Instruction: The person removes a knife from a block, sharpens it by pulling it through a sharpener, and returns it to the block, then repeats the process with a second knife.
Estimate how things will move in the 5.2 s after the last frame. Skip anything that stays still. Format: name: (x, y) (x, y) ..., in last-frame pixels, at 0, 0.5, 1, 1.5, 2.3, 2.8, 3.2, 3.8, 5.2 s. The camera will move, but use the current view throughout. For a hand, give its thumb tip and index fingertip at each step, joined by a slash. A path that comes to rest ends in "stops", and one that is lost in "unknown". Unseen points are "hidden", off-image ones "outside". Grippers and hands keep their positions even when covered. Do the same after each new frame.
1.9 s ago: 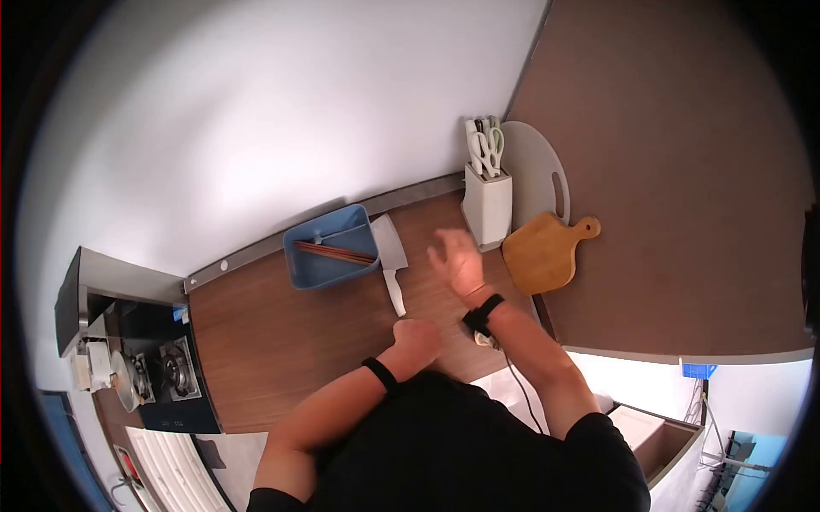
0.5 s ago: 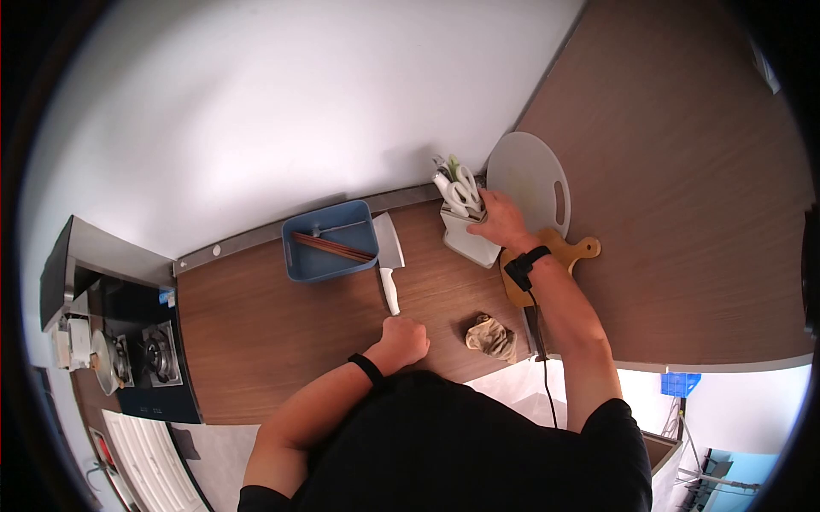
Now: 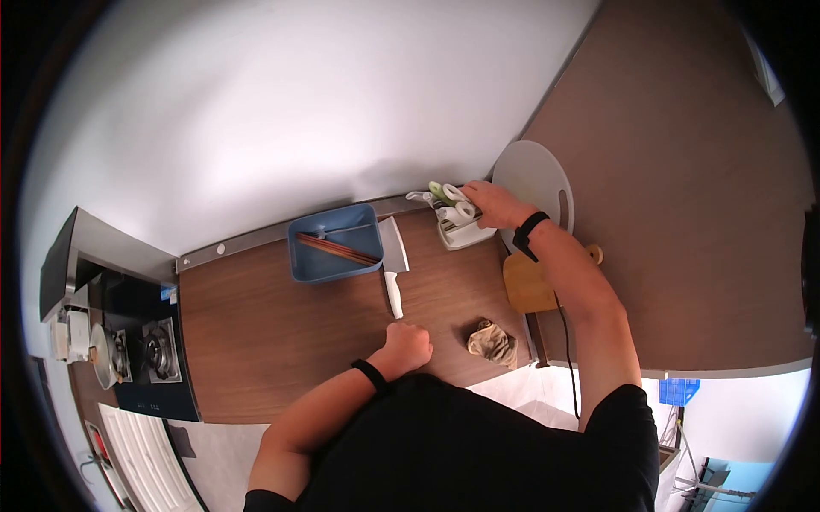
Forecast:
white knife block: (461, 221) (464, 221) (463, 223) (461, 218) (459, 218) (459, 221) (455, 218) (464, 228) (475, 235)
right hand: (482, 215)/(459, 193) (492, 214)/(465, 195) (470, 233)/(488, 190) (449, 228)/(491, 197) (453, 233)/(488, 197) (456, 223)/(485, 191) (454, 218)/(474, 187) (470, 226)/(475, 202) (504, 250)/(525, 224)

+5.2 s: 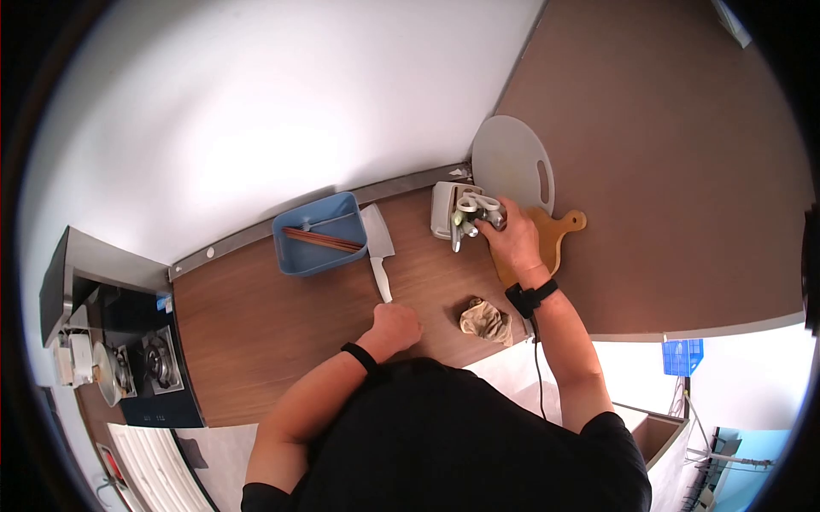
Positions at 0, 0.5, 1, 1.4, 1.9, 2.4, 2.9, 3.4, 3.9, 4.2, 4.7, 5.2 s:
white-handled rectangular cleaver: hidden (486, 202) (497, 215) (546, 309) (435, 397) (421, 385) (411, 352) (417, 374) (423, 381) (426, 366) (428, 388) (422, 385)
black knife sharpener: hidden hidden hidden hidden (399, 347) (395, 345) (394, 344) (391, 344) (406, 365) (411, 361) stops
left hand: (419, 322)/(406, 326) (419, 326)/(406, 328) (419, 327)/(407, 327) (421, 331)/(408, 330) (420, 326)/(407, 322) (414, 320)/(407, 319) (415, 321)/(406, 318) (416, 322)/(408, 318) (433, 342)/(428, 335) (438, 339)/(433, 337) (434, 335)/(429, 334) (436, 333)/(435, 331)
right hand: (483, 222)/(502, 195) (483, 210)/(495, 211) (517, 206)/(524, 210) (566, 380)/(552, 363) (438, 430)/(448, 428) (427, 420)/(438, 416) (412, 380)/(423, 377) (419, 405)/(430, 404) (422, 410)/(431, 412) (422, 389)/(430, 395) (423, 424)/(433, 427) (412, 421)/(423, 426)

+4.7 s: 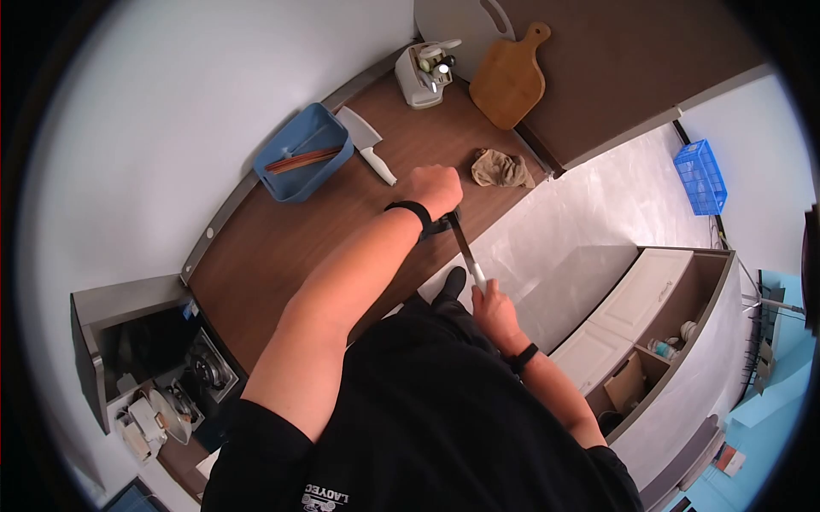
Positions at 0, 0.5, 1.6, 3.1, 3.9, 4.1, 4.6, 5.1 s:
white-handled rectangular cleaver: (465, 248) (459, 248) (463, 248) (453, 220) (460, 239) (466, 262) (461, 252) (457, 230)
right hand: (475, 290)/(487, 290) (463, 291)/(477, 294) (469, 288)/(481, 291) (457, 246)/(468, 249) (465, 273)/(478, 277) (472, 303)/(486, 306) (470, 300)/(483, 304) (456, 258)/(469, 262)

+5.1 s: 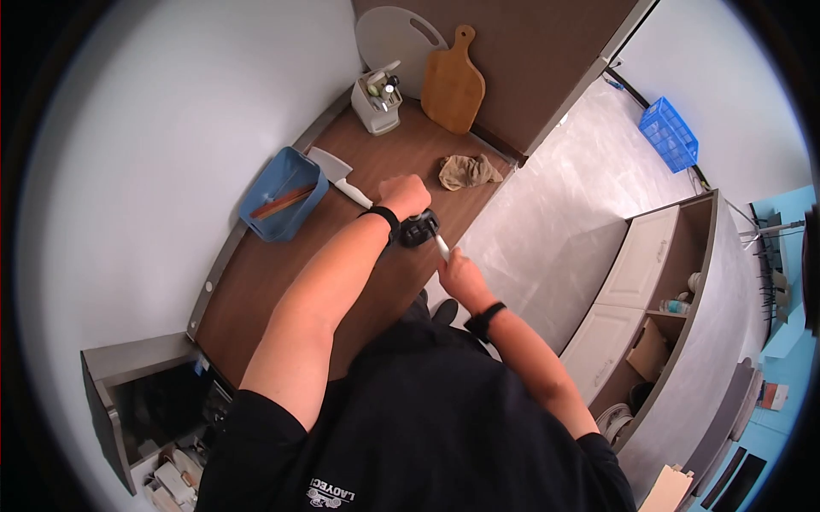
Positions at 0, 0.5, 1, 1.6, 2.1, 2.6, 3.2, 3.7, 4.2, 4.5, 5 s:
white-handled rectangular cleaver: (436, 233) (446, 248) (444, 257) (423, 229) (425, 234) (434, 252) (436, 255) (431, 245) (423, 230) (442, 262) (425, 230)
right hand: (441, 259)/(454, 260) (462, 282)/(475, 283) (463, 290)/(476, 292) (427, 249)/(441, 250) (429, 256)/(443, 258) (449, 286)/(463, 288) (449, 287)/(463, 288) (444, 278)/(458, 280) (427, 253)/(440, 254) (459, 297)/(473, 299) (433, 248)/(446, 250)

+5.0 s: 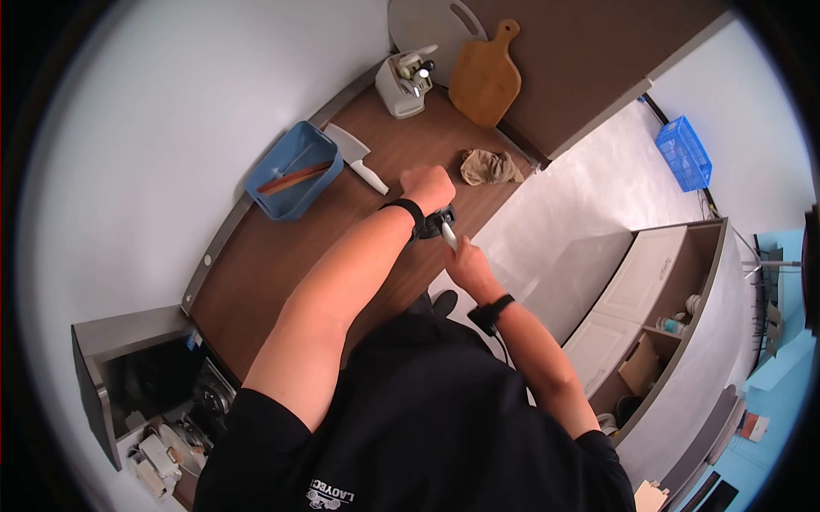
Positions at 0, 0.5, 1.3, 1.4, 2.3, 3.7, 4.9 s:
white-handled rectangular cleaver: (443, 224) (460, 256) (456, 254) (456, 254) (430, 220) (444, 240) (438, 230)
right hand: (450, 244)/(462, 247) (477, 294)/(490, 298) (476, 292)/(490, 293) (475, 291)/(489, 292) (434, 239)/(447, 239) (456, 273)/(471, 275) (451, 262)/(465, 261)

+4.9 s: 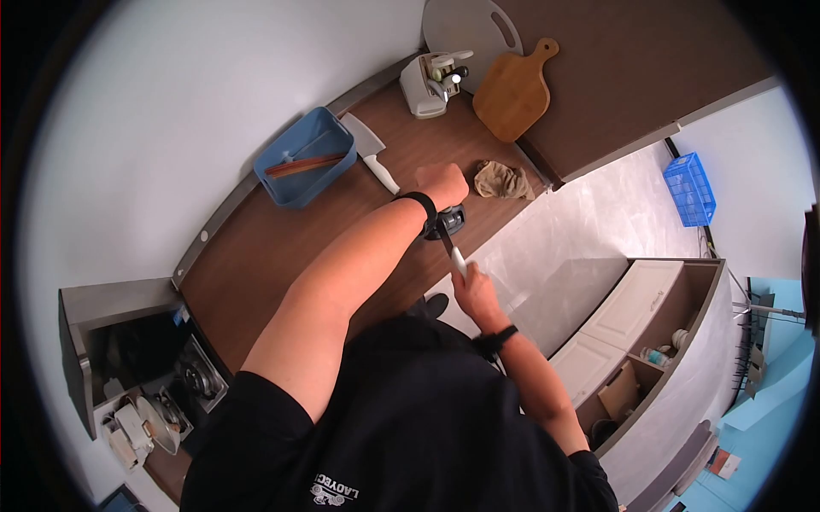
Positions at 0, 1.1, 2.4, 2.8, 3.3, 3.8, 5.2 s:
white-handled rectangular cleaver: (446, 238) (460, 265) (446, 230) (499, 285) (498, 189) (446, 161) (475, 95)
left hand: (454, 186)/(450, 187) (455, 184)/(451, 185) (458, 190)/(453, 191) (455, 186)/(452, 188) (456, 197)/(452, 200) (422, 208)/(414, 217) (420, 213)/(416, 219)
right hand: (455, 273)/(468, 273) (472, 303)/(486, 305) (450, 254)/(463, 255) (514, 316)/(529, 322) (508, 229)/(519, 241) (460, 193)/(473, 196) (496, 121)/(501, 135)

